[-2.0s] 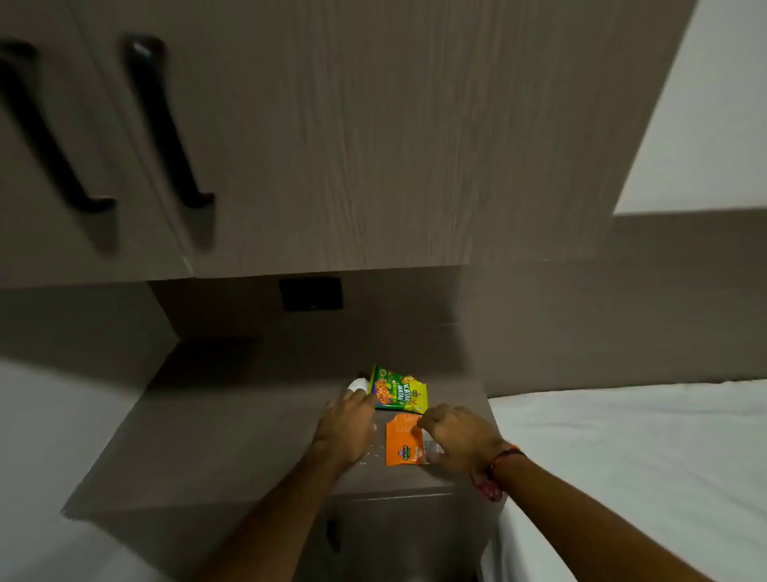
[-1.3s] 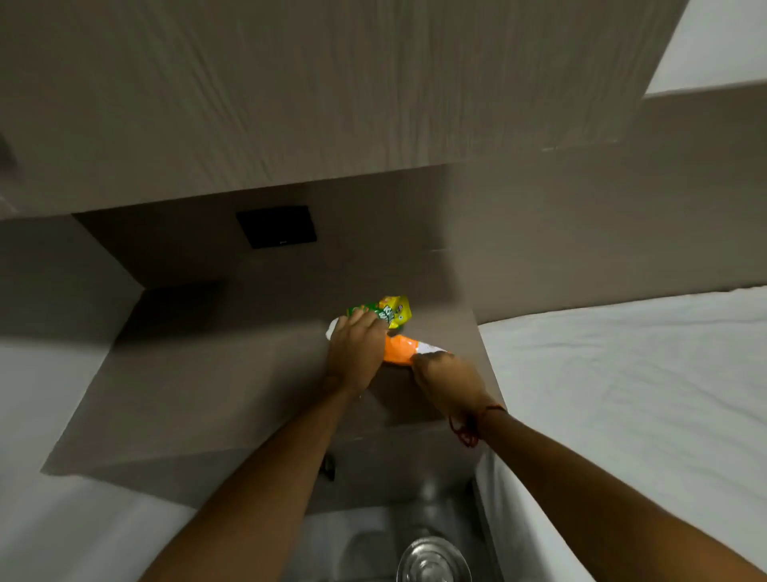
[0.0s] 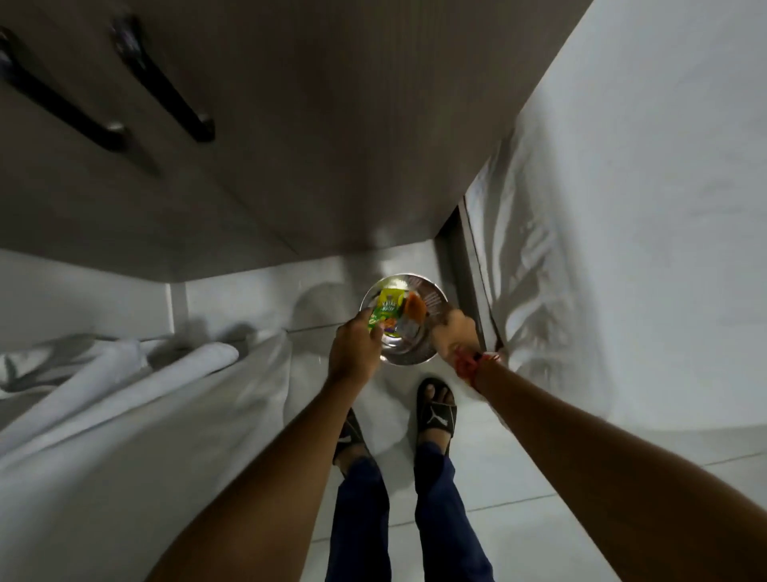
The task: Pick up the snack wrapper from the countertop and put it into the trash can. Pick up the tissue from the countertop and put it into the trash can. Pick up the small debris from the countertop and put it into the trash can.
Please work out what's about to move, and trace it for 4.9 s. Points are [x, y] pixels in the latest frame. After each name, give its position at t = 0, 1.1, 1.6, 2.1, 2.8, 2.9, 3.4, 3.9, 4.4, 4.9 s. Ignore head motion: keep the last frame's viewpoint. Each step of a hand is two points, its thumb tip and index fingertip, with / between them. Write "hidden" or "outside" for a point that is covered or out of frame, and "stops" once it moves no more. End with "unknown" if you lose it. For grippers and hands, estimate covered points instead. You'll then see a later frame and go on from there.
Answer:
green and yellow snack wrapper: [387, 306] hidden [359, 307] stops
crumpled white tissue: hidden outside outside [414, 308] [392, 315] stops
left hand: [380, 323]/[375, 314] outside unknown
right hand: [434, 318]/[436, 318] outside outside [436, 319]/[431, 307] outside unknown

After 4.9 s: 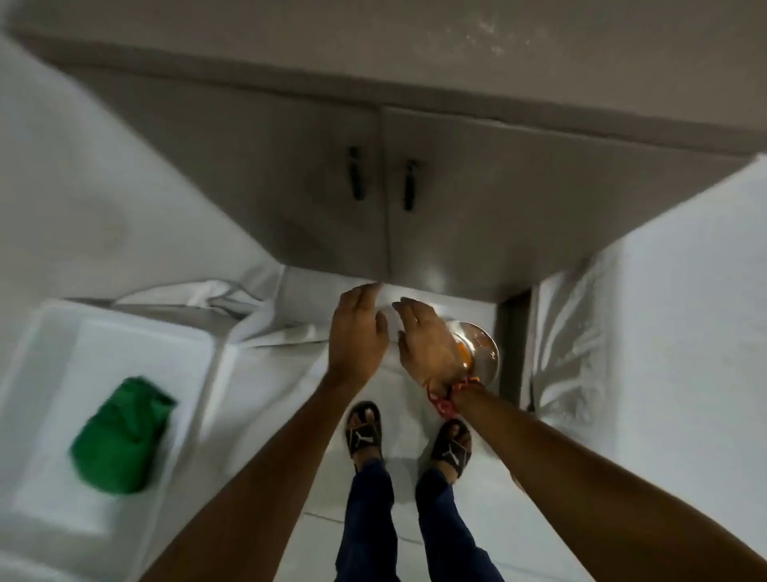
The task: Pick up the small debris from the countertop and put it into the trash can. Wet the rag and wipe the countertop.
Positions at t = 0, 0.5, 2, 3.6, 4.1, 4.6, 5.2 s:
green rag: [122, 436] [118, 416] [65, 368] [440, 304] outside outside [578, 88]
round metal trash can: [470, 356] [470, 356] [470, 356] hidden hidden [473, 286] [522, 267]
left hand: [380, 313]/[377, 286] [131, 426]/[116, 428] [87, 375]/[61, 389] [431, 310]/[430, 294] outside outside [600, 119]/[623, 56]
right hand: [406, 340]/[401, 306] [217, 370]/[178, 327] [218, 329]/[192, 286] unknown

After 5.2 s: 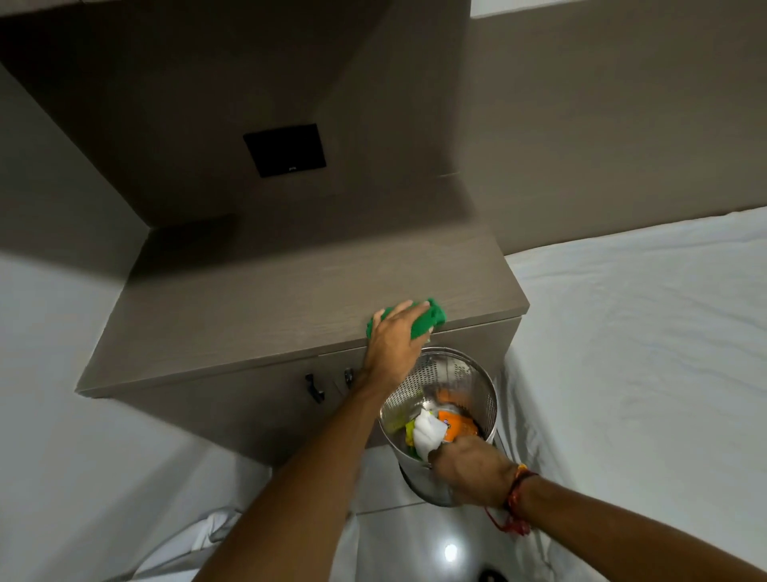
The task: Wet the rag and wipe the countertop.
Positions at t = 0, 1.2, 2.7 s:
green rag: [410, 320] [356, 456] outside
round metal trash can: [439, 414] [427, 464] outside
left hand: [428, 330]/[424, 300] [352, 460]/[346, 449] outside
right hand: [445, 467]/[441, 463] [448, 552]/[448, 523] outside

